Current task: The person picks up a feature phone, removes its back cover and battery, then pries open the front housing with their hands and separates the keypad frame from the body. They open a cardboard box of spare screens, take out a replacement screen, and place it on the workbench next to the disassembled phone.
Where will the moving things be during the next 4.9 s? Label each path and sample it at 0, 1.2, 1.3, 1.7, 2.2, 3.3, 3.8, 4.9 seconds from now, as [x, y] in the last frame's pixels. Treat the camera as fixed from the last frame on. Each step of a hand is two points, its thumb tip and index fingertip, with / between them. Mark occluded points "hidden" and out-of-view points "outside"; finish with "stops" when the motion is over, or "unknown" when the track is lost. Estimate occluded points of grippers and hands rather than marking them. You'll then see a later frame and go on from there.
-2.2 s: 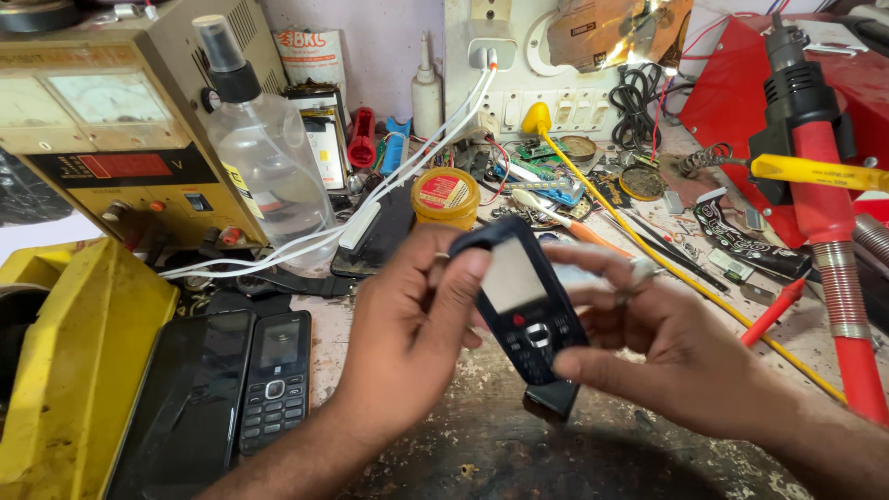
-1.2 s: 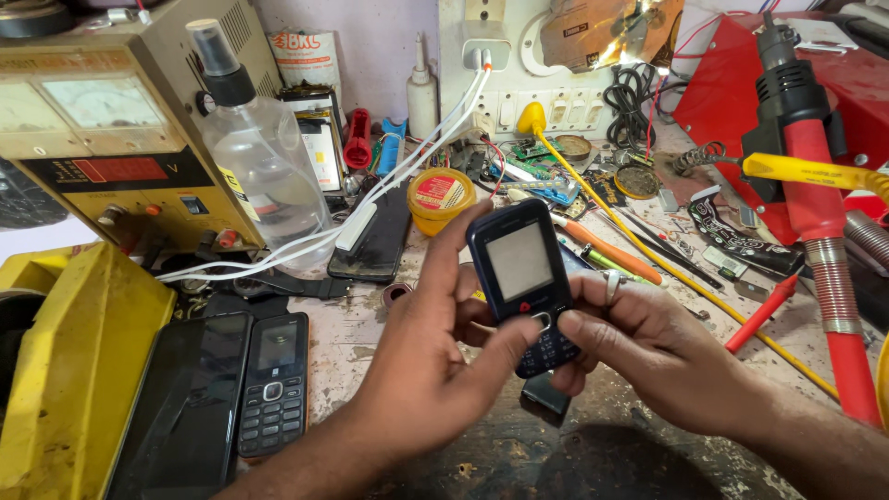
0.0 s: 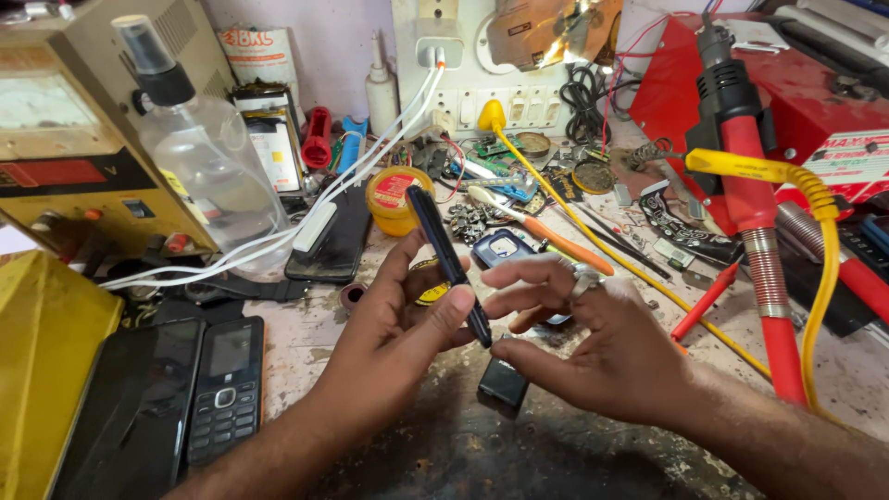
black feature phone body: [449, 265] [460, 275] [457, 272] [459, 284] [457, 274] [477, 256] [490, 270] [493, 293]
dark blue front housing with keypad: [444, 267] [456, 277] [453, 274] [454, 285] [452, 275] [477, 259] [490, 272] [493, 294]
left hand: [458, 294]/[438, 228] [466, 278]/[415, 210] [465, 279]/[408, 203] [465, 283]/[407, 223] [475, 289]/[401, 206] [496, 340]/[424, 202] [473, 309]/[453, 213] [475, 303]/[494, 287]
right hand: [503, 352]/[494, 286] [516, 349]/[509, 316] [518, 349]/[513, 319] [528, 351]/[512, 327] [533, 349]/[526, 328] [533, 319]/[524, 264] [536, 313]/[538, 281] [536, 298]/[515, 265]

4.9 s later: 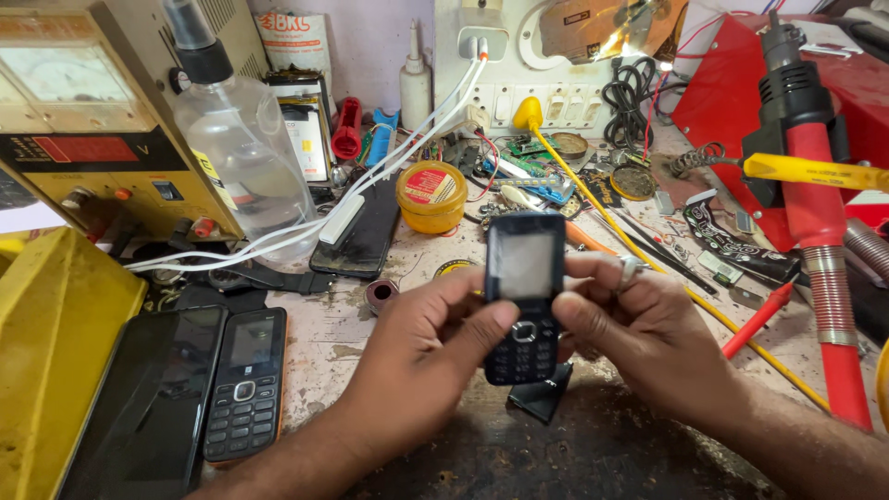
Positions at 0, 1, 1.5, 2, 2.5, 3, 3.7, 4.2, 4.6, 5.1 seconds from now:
black feature phone body: [524, 299] [441, 270] [479, 284] [484, 294] [485, 296] [486, 297] [492, 283] [513, 290] [522, 299] [526, 301]
dark blue front housing with keypad: [524, 300] [439, 272] [474, 285] [480, 295] [481, 298] [482, 297] [488, 284] [508, 291] [517, 300] [521, 302]
small black phone battery: [539, 394] [566, 371] [575, 357] stops
left hand: [508, 308]/[526, 293] [479, 288]/[454, 251] [487, 294]/[505, 277] [495, 297]/[499, 291] [494, 297]/[506, 304] [497, 301]/[497, 297] [514, 320]/[497, 276] [532, 387]/[508, 273] [540, 401]/[500, 277] [539, 400]/[497, 275]
right hand: [569, 307]/[546, 271] [547, 382]/[523, 359] [533, 394]/[526, 314] [545, 387]/[553, 307] [551, 389]/[543, 354] [549, 385]/[544, 348] [557, 371]/[563, 350] [554, 381]/[553, 319] [560, 391]/[547, 313] [559, 390]/[552, 314]

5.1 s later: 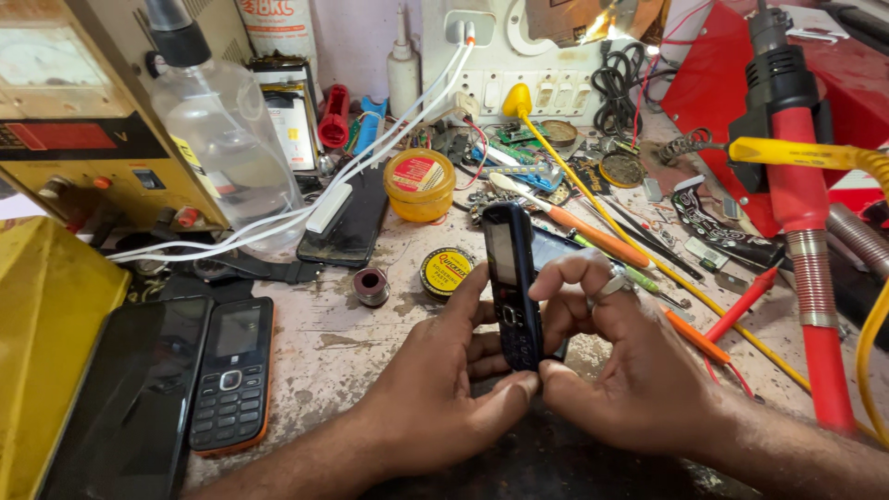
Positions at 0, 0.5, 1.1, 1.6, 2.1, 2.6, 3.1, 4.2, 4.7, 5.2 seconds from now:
black feature phone body: [515, 287] [517, 292] [517, 289] [532, 297] [534, 302] [543, 306] [534, 295] [529, 307] [520, 314] [526, 317]
dark blue front housing with keypad: [510, 289] [511, 293] [512, 290] [525, 298] [526, 303] [536, 307] [527, 296] [522, 307] [512, 314] [518, 317]
left hand: [528, 384]/[487, 262] [527, 386]/[486, 265] [523, 380]/[493, 271] [529, 394]/[503, 275] [534, 395]/[513, 274] [541, 402]/[531, 272] [548, 387]/[523, 267] [524, 373]/[520, 277] [516, 381]/[492, 214] [519, 375]/[501, 221]
right hand: [548, 374]/[541, 300] [539, 368]/[535, 295] [538, 355]/[534, 283] [555, 371]/[563, 204] [561, 353]/[550, 212] [564, 321]/[557, 229] [565, 329]/[542, 209] [554, 345]/[541, 214] [539, 369]/[520, 237] [544, 362]/[529, 252]

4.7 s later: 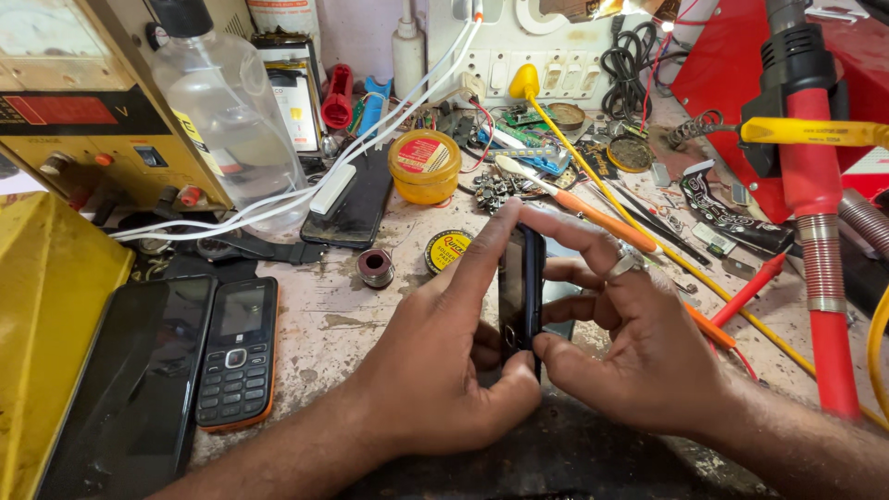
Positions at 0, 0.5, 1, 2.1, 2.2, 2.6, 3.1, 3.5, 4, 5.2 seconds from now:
black feature phone body: [526, 296] [532, 298] [538, 303] [531, 296] [531, 295] [544, 311] [545, 308] [554, 318] [570, 312] [537, 302]
dark blue front housing with keypad: [518, 296] [524, 298] [529, 303] [522, 296] [523, 295] [537, 311] [541, 309] [550, 319] [565, 313] [532, 302]
left hand: [522, 361]/[500, 194] [525, 356]/[509, 201] [529, 351]/[515, 215] [530, 340]/[506, 206] [531, 340]/[510, 206] [536, 356]/[506, 193] [530, 361]/[514, 207] [531, 371]/[521, 218] [526, 358]/[535, 222] [516, 328]/[530, 239]
right hand: [544, 351]/[527, 219] [549, 344]/[536, 233] [551, 323]/[544, 240] [549, 328]/[539, 235] [551, 326]/[540, 232] [583, 305]/[575, 256] [605, 322]/[581, 245] [622, 333]/[580, 279] [611, 333]/[574, 261] [541, 369]/[537, 256]

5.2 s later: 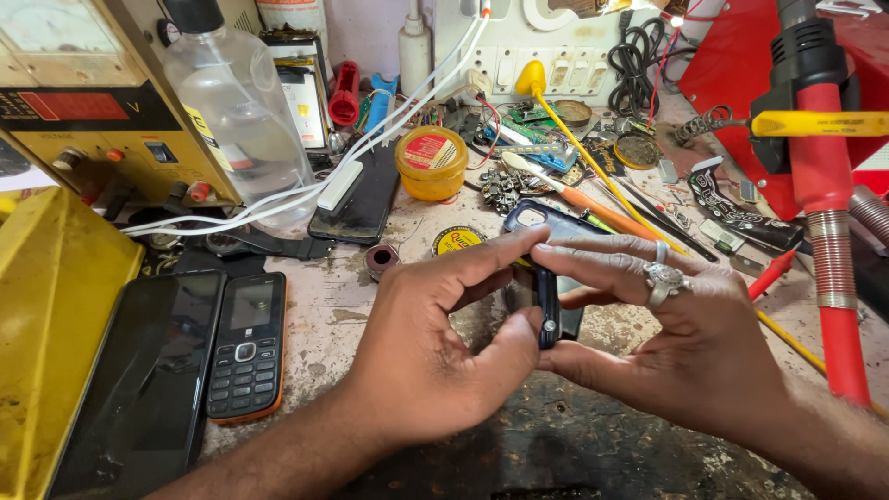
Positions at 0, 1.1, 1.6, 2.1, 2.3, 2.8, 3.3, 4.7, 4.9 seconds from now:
black feature phone body: [546, 297] [522, 298] [521, 290] [514, 280] [515, 281] [514, 286] [509, 289] [489, 283] [513, 278]
dark blue front housing with keypad: [540, 297] [517, 298] [515, 290] [507, 281] [508, 282] [508, 287] [502, 289] [481, 284] [507, 279]
left hand: [524, 323]/[539, 234] [524, 328]/[494, 212] [519, 352]/[495, 180] [527, 362]/[469, 172] [528, 364]/[467, 173] [524, 356]/[456, 184] [499, 307]/[466, 189] [443, 220]/[460, 186] [496, 278]/[503, 195]
right hand: [549, 364]/[545, 252] [538, 382]/[557, 285] [533, 384]/[548, 316] [555, 366]/[535, 272] [554, 369]/[549, 262] [536, 381]/[557, 281] [541, 383]/[545, 288] [522, 381]/[510, 322] [519, 361]/[539, 271]

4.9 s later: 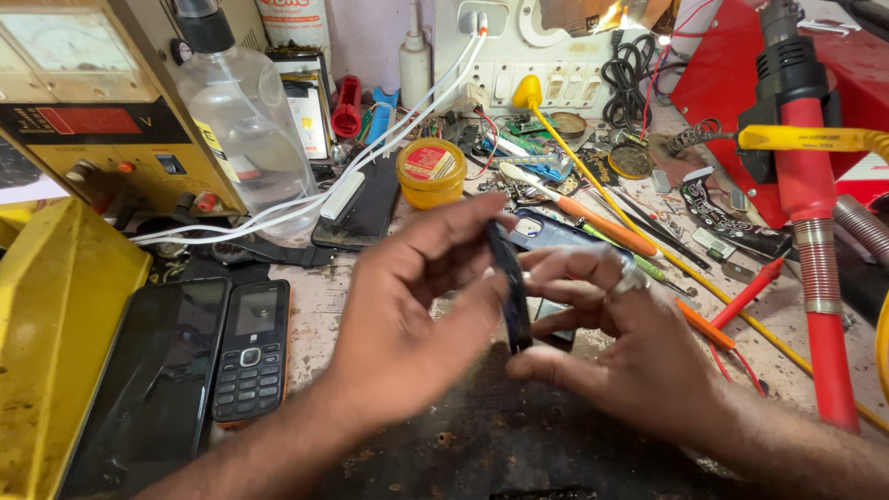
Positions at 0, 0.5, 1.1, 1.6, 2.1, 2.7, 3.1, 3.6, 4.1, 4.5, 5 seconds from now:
black feature phone body: [511, 285] [534, 303] [529, 318] [542, 309] [517, 256] [532, 262] [533, 260] [543, 252] [565, 225] [558, 224] [509, 231]
dark blue front housing with keypad: [506, 286] [527, 303] [519, 318] [533, 309] [500, 255] [496, 261] [476, 261] [451, 235] [467, 343] [459, 349] [444, 372]
left hand: [495, 284]/[501, 205] [523, 313]/[544, 250] [501, 283]/[527, 247] [530, 306]/[531, 224] [532, 306]/[474, 167] [516, 318]/[478, 192] [474, 293]/[469, 205] [453, 267]/[450, 201] [461, 302]/[466, 249] [472, 323]/[461, 258] [498, 273]/[499, 251]
right hand: [518, 366]/[536, 278] [544, 356]/[541, 273] [536, 346]/[535, 252] [547, 338]/[528, 266] [569, 288]/[545, 233] [559, 289]/[529, 230] [561, 286]/[526, 229] [582, 280]/[550, 224] [601, 259]/[576, 209] [595, 263]/[570, 204] [566, 282]/[548, 232]

